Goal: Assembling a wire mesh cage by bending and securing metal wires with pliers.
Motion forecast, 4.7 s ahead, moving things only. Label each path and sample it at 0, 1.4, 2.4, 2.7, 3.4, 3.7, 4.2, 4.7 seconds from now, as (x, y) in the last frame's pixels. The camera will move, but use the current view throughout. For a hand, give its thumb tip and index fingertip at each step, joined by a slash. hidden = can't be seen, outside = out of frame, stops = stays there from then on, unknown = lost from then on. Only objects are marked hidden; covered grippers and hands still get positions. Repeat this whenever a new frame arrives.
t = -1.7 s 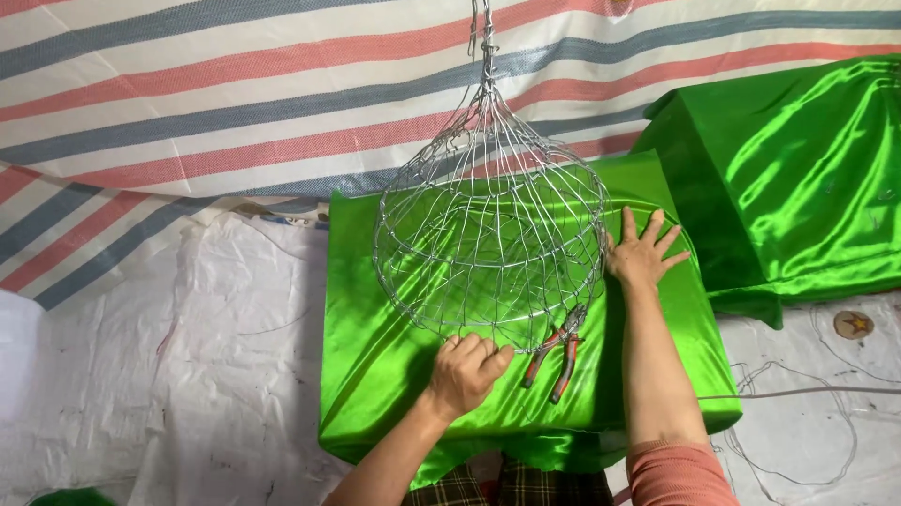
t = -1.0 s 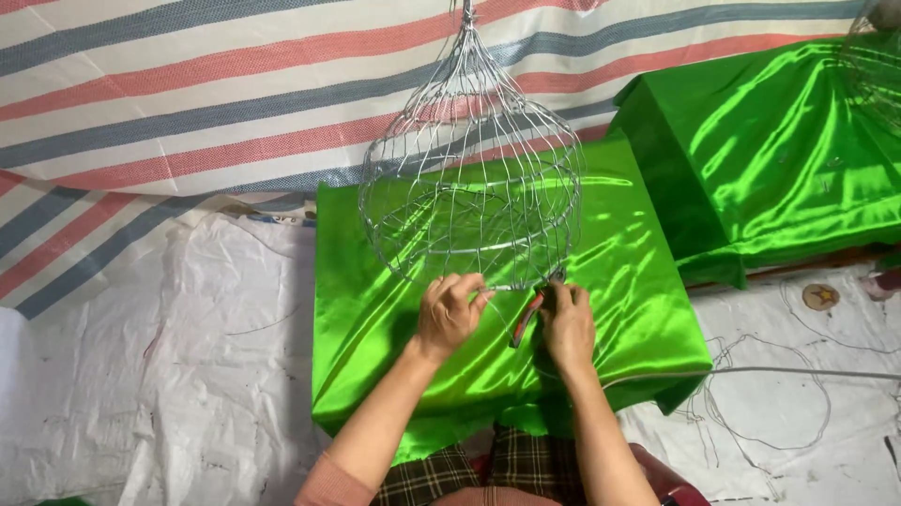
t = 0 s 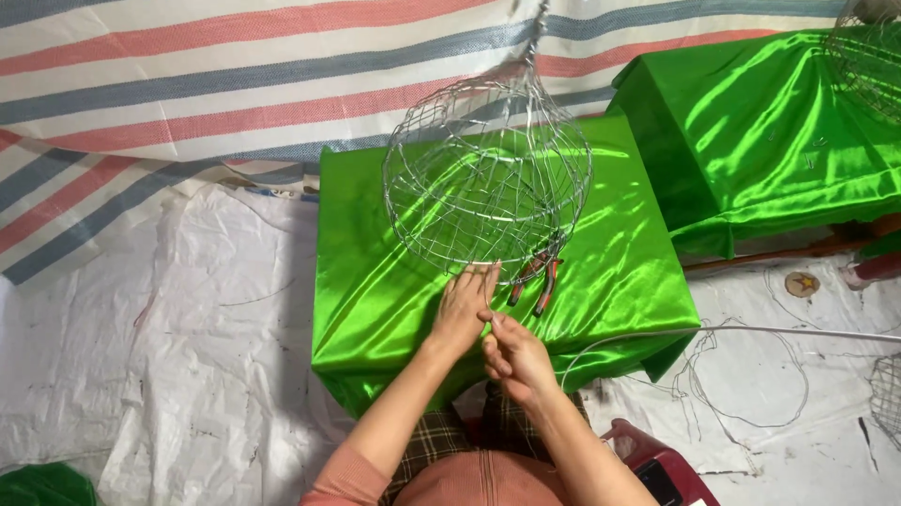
onion-shaped wire cage: (489, 176) (476, 190) (475, 175) (474, 170) (467, 166) (471, 165) (464, 166) (458, 153)
thin binding wire: (489, 302) (484, 300) (497, 273) (494, 268) (487, 252) (474, 267) (482, 264) (477, 249)
left hand: (488, 299)/(495, 258) (488, 273)/(480, 279) (496, 232)/(483, 248) (491, 224)/(476, 240) (485, 203)/(471, 224) (450, 205)/(451, 194) (481, 276)/(463, 238) (471, 244)/(475, 233)
right hand: (498, 318)/(484, 316) (482, 305)/(475, 318) (499, 295)/(490, 294) (498, 291)/(486, 280) (492, 271)/(481, 262) (494, 273)/(482, 265) (487, 271)/(474, 261) (486, 264)/(471, 253)

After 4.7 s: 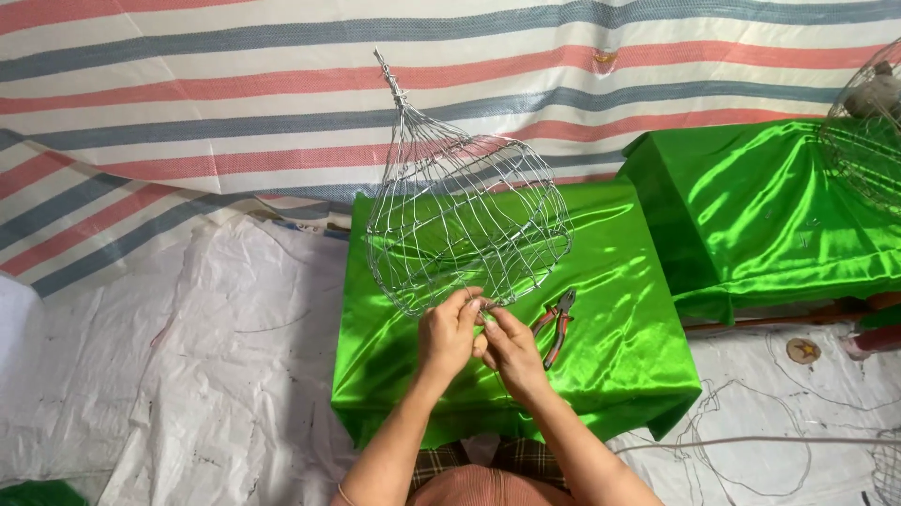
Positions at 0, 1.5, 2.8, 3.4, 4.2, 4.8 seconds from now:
onion-shaped wire cage: (467, 218) (480, 217) (492, 205) (475, 211) (448, 207) (482, 216)
thin binding wire: (480, 308) (489, 317) (497, 341) (534, 312) (548, 290) (518, 316)
left hand: (475, 303)/(479, 292) (488, 296)/(490, 291) (504, 276)/(504, 280) (489, 281)/(490, 282) (481, 274)/(481, 277) (494, 289)/(497, 283)
right hand: (488, 322)/(474, 310) (485, 324)/(480, 340) (494, 363)/(486, 348) (540, 344)/(541, 332) (579, 300)/(568, 286) (528, 349)/(516, 328)

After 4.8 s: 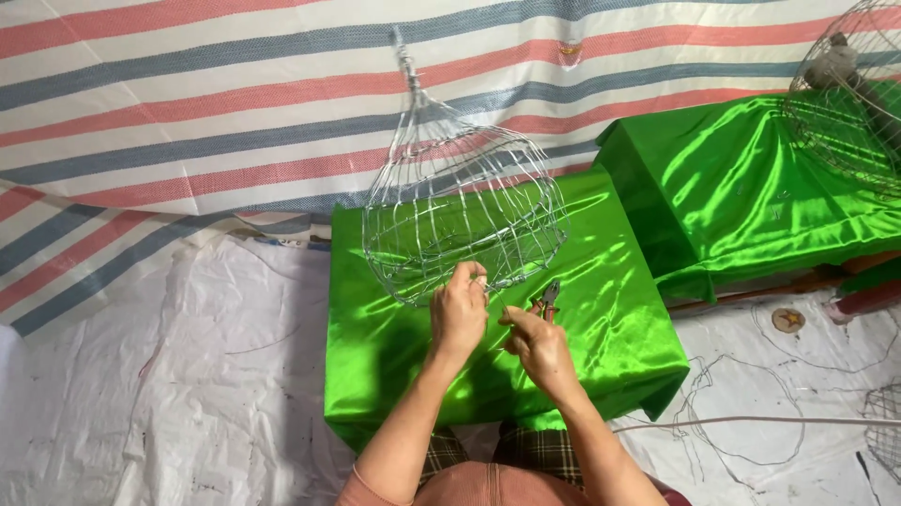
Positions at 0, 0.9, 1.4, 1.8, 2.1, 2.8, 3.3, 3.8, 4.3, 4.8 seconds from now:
thin binding wire: (507, 304) (487, 323) (517, 301) (496, 318) (499, 300) (501, 300) (495, 297) (502, 279) (500, 257) (501, 206)
left hand: (480, 278)/(482, 272) (483, 281)/(481, 276) (483, 268)/(487, 267) (466, 268)/(474, 266) (489, 274)/(490, 271) (483, 274)/(483, 272) (487, 283)/(485, 278) (490, 285)/(489, 284) (494, 286)/(491, 282) (503, 305)/(504, 299)
right hand: (519, 335)/(506, 315) (486, 351)/(479, 355) (525, 321)/(519, 315) (507, 318)/(498, 316) (504, 306)/(494, 302) (517, 316)/(506, 306) (504, 303)/(493, 301) (500, 281)/(506, 264) (499, 255)/(507, 254) (516, 151)/(500, 150)

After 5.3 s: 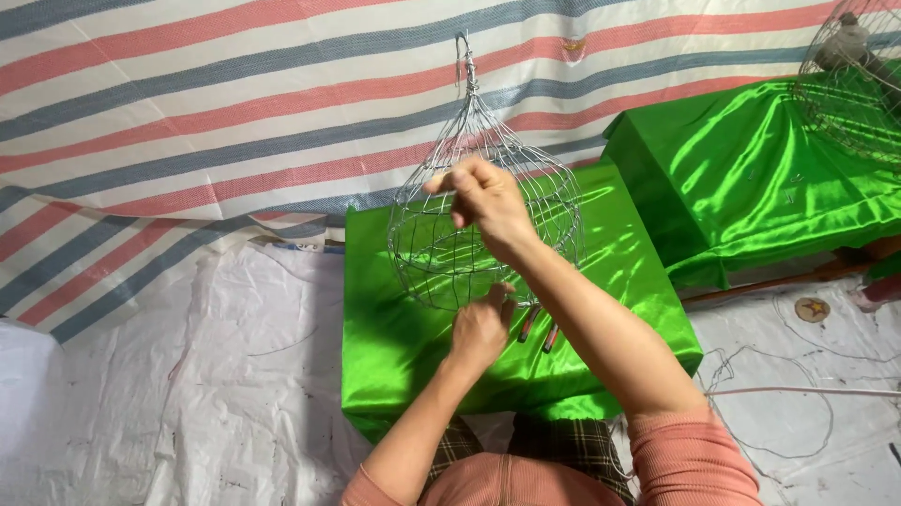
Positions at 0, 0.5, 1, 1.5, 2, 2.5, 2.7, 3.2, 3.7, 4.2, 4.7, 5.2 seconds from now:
onion-shaped wire cage: (484, 218) (483, 216) (488, 219) (480, 222) (484, 215) (486, 228) (492, 236) (511, 237) (496, 241) (495, 237) (491, 241) (485, 228)
thin binding wire: (472, 232) (492, 271) (527, 249) (543, 250) (519, 269) (560, 274) (569, 333) (565, 332) (548, 316) (552, 341) (565, 343) (536, 313)
left hand: (506, 304)/(508, 293) (508, 303)/(507, 300) (503, 315)/(500, 319) (517, 324)/(523, 300) (515, 308)/(520, 312) (525, 304)/(535, 304) (537, 332)/(535, 329) (507, 345)/(517, 344) (516, 339)/(520, 329) (510, 337)/(515, 330) (509, 338)/(510, 328) (495, 315)/(491, 309)
right hand: (461, 166)/(455, 180) (495, 248)/(487, 261) (540, 227)/(533, 262) (552, 251)/(552, 287) (517, 258)/(531, 298) (558, 289)/(547, 262) (535, 353)/(526, 328) (511, 326)/(514, 317) (510, 324)/(511, 319) (504, 335)/(507, 315) (509, 364)/(522, 333) (497, 335)/(504, 322)

